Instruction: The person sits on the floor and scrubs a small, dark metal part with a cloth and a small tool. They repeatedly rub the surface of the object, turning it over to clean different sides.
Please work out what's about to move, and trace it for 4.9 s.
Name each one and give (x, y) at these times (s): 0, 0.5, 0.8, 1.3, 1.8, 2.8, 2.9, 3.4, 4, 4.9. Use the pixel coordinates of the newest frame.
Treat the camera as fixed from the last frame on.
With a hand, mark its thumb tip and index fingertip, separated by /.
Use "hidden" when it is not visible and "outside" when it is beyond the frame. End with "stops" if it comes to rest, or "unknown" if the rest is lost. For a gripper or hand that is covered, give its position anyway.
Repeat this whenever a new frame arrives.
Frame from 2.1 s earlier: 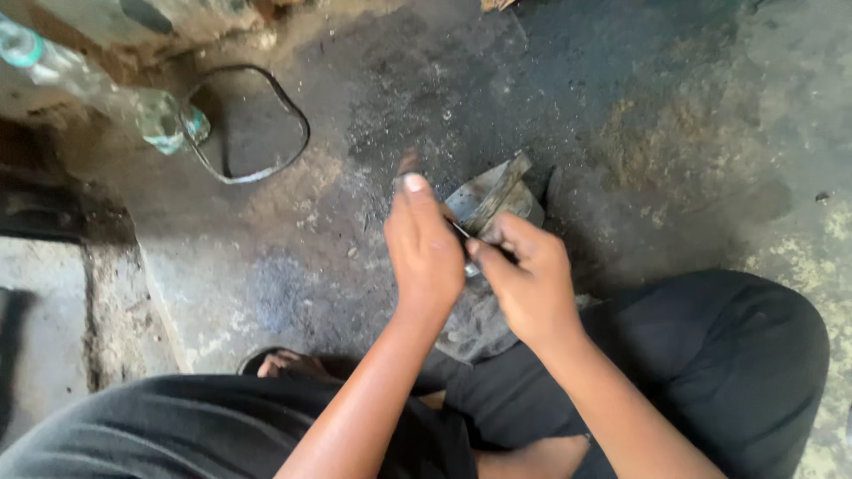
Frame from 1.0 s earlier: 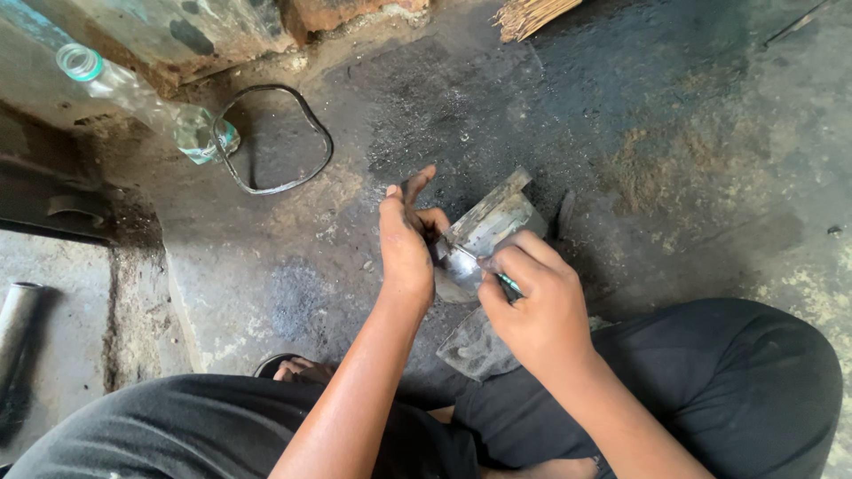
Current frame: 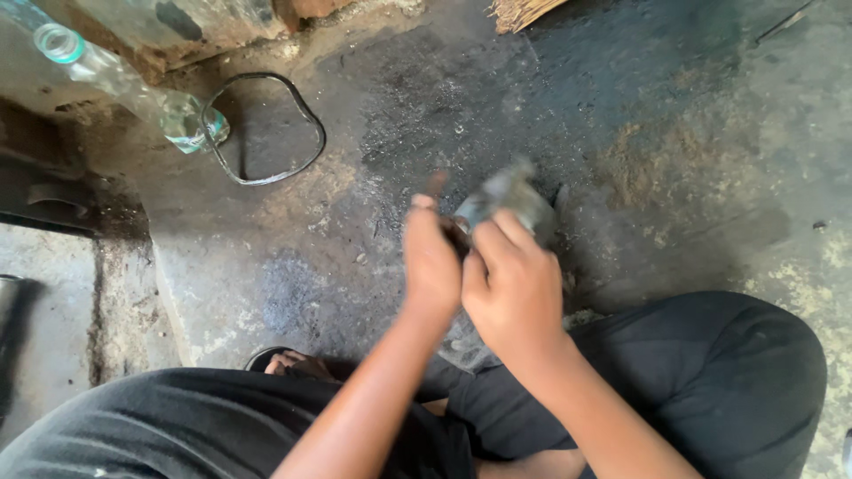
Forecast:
gray metal engine cover: (506, 208) (506, 251) (509, 249) (512, 243) (504, 275) (526, 237) (501, 274) (510, 262) (499, 271) (520, 239)
small green-handled screwdriver: (498, 268) (520, 282) (512, 283) (493, 271) (537, 269) (478, 262) (504, 261) (496, 284) (496, 261) (486, 264)
left hand: (421, 195)/(440, 169) (409, 192)/(445, 176) (412, 190)/(450, 178) (437, 194)/(459, 175) (418, 189)/(440, 171) (421, 188)/(453, 194) (416, 190)/(435, 175) (413, 186)/(434, 172) (412, 193)/(437, 185) (415, 187)/(448, 194)
right hand: (477, 252)/(485, 253) (516, 281)/(528, 278) (512, 283)/(522, 283) (499, 278)/(514, 287) (534, 271)/(529, 260) (492, 276)/(491, 271) (514, 269)/(517, 273) (511, 294)/(514, 291) (506, 284)/(503, 276) (493, 284)/(504, 288)

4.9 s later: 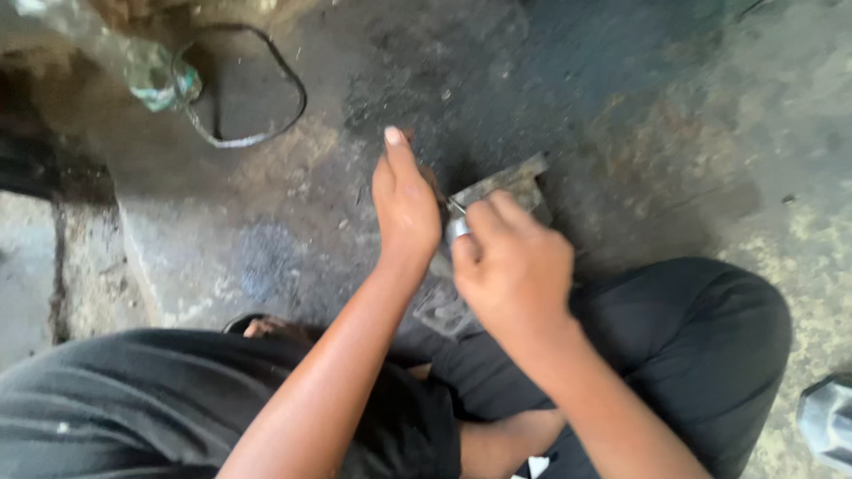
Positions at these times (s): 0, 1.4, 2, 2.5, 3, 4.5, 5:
gray metal engine cover: (495, 194) (480, 211) (477, 222) (479, 223) (477, 220) (472, 239) (480, 255)
small green-handled screwdriver: (462, 210) (489, 236) (513, 211) (508, 218) (501, 219) (597, 212) (602, 264)
folded dark gray sandpaper: (549, 171) (549, 171) (549, 171) (549, 171) (549, 171) (549, 171) (629, 192)
left hand: (392, 135)/(425, 148) (366, 153)/(401, 144) (371, 154)/(408, 146) (372, 154)/(407, 147) (370, 154)/(405, 146) (350, 152)/(405, 159) (368, 172)/(417, 178)
right hand: (468, 230)/(480, 234) (486, 238)/(490, 235) (506, 209)/(512, 215) (503, 218)/(511, 224) (496, 227)/(498, 229) (584, 216)/(604, 193) (602, 178)/(613, 178)

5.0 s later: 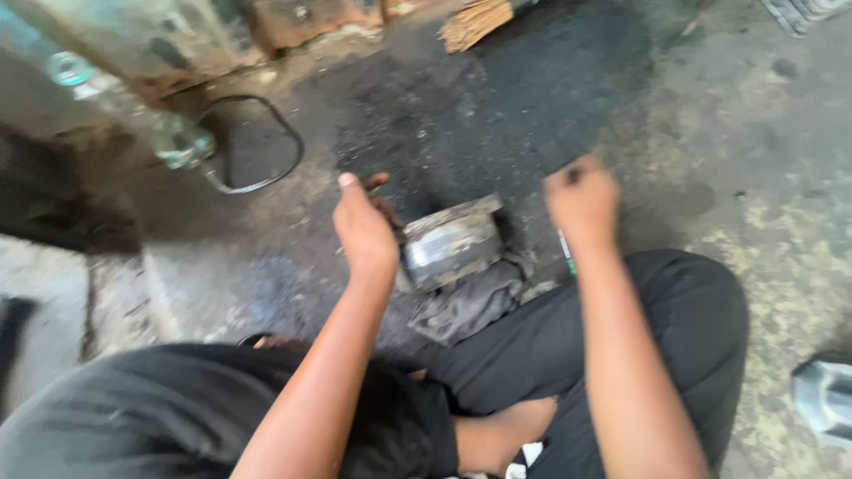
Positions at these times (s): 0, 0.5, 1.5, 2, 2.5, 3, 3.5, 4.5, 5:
gray metal engine cover: (450, 245) (434, 236) (439, 230) (442, 234) (444, 239) (443, 232) (452, 217) (449, 214) (456, 209)
folded dark gray sandpaper: (572, 176) (552, 179) (503, 189) (519, 198) (485, 177) (473, 196) (462, 181) (476, 183) (491, 176)
left hand: (342, 176)/(389, 181) (325, 163)/(374, 173) (334, 153)/(390, 172) (411, 171)/(405, 210) (424, 215)/(429, 221) (428, 204)/(426, 210) (431, 203)/(427, 211) (432, 196)/(432, 207) (434, 197)/(435, 205)
right hand: (556, 170)/(566, 169) (524, 219)/(523, 212) (521, 213)/(512, 202) (524, 219)/(522, 198) (486, 191)/(495, 165) (471, 201)/(473, 187) (472, 200)/(482, 197) (468, 192)/(480, 195) (480, 174)/(492, 187)

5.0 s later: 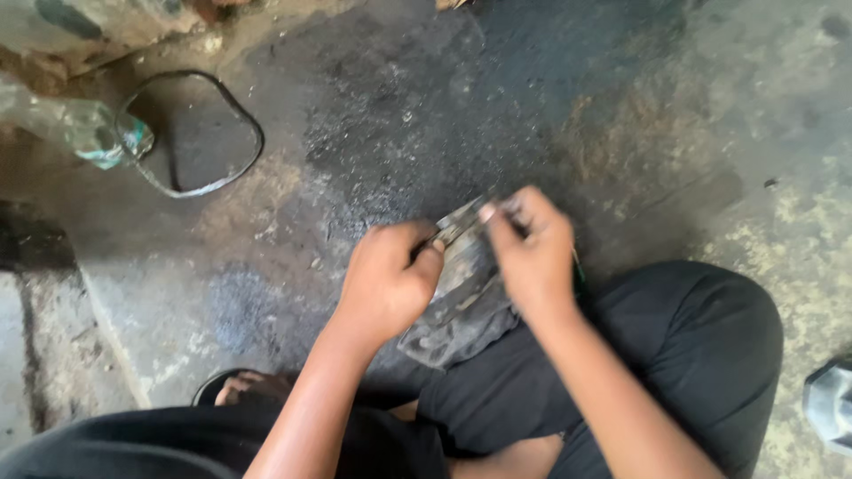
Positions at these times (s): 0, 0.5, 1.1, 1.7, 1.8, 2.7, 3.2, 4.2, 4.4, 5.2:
gray metal engine cover: (463, 255) (469, 241) (468, 247) (468, 249) (471, 250) (470, 255) (472, 258) (475, 241) (481, 242) (481, 247)
folded dark gray sandpaper: (503, 213) (508, 205) (506, 214) (506, 209) (507, 206) (501, 210) (504, 218) (509, 201) (516, 200) (508, 214)
left hand: (436, 246)/(437, 249) (437, 243)/(441, 242) (442, 247)/(440, 249) (449, 247)/(447, 244) (449, 248)/(447, 243) (444, 249)/(448, 244) (444, 255)/(449, 247) (449, 235)/(455, 232) (452, 244)/(459, 232) (458, 242)/(461, 245)

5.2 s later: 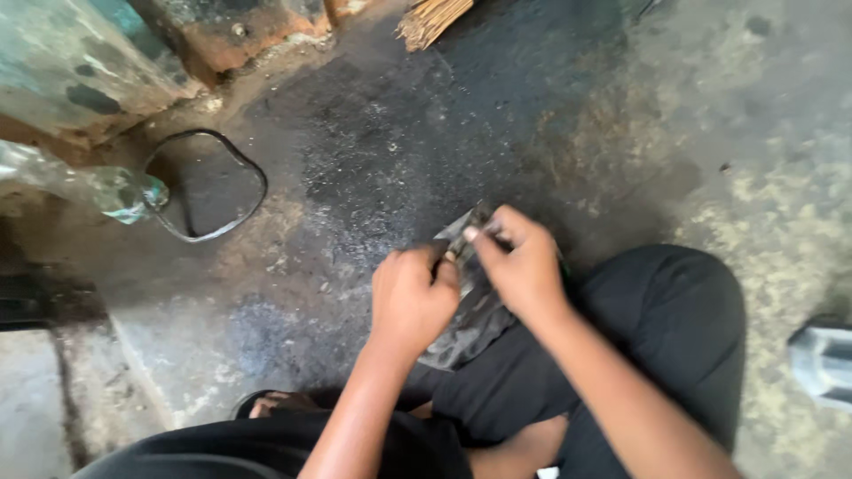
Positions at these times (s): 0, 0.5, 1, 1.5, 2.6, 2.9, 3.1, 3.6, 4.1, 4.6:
gray metal engine cover: (466, 263) (468, 256) (462, 260) (467, 257) (453, 268) (441, 277) (441, 275) (453, 274) (448, 267) (455, 263)
folded dark gray sandpaper: (487, 232) (479, 236) (481, 222) (508, 208) (501, 220) (473, 225) (451, 233) (475, 220) (474, 228) (481, 216)
left hand: (445, 261)/(448, 263) (447, 261)/(452, 256) (442, 261)/(445, 249) (437, 262)/(438, 257) (395, 241)/(418, 236) (394, 249)/(407, 234) (387, 238)/(406, 230) (427, 285)/(415, 277) (437, 259)/(432, 262) (446, 263)/(437, 264)
right hand: (472, 224)/(495, 231) (468, 234)/(484, 241) (465, 218)/(482, 227) (491, 198)/(505, 211) (488, 221)/(487, 209) (474, 235)/(468, 222) (469, 246)/(455, 234) (484, 223)/(472, 214) (482, 229)/(475, 224) (488, 226)/(479, 220)

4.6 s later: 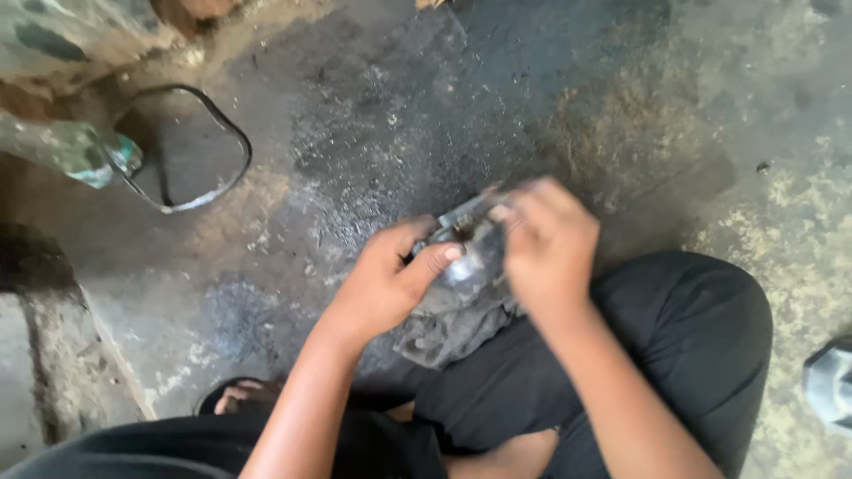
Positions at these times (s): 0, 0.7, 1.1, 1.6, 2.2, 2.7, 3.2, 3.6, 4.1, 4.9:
gray metal engine cover: (466, 253) (480, 245) (480, 241) (477, 244) (475, 242) (475, 246) (472, 245) (464, 245) stops
folded dark gray sandpaper: (503, 202) (513, 194) (592, 176) (525, 194) (524, 194) (527, 212) (540, 193) (530, 205) (506, 188) (507, 203)
left hand: (456, 252)/(445, 250) (468, 256)/(457, 236) (469, 250)/(459, 242) (464, 244)/(451, 237) (453, 238)/(437, 220) (463, 246)/(445, 240) (455, 243)/(438, 227) (447, 236)/(427, 217) (445, 233)/(427, 215) (451, 233)/(436, 240)
right hand: (510, 215)/(500, 207) (510, 199)/(509, 200) (593, 181)/(597, 170) (510, 193)/(517, 195) (512, 196)/(513, 188) (529, 193)/(526, 171) (554, 194)/(560, 164) (529, 198)/(528, 192) (519, 208)/(513, 175) (511, 209)/(508, 191)

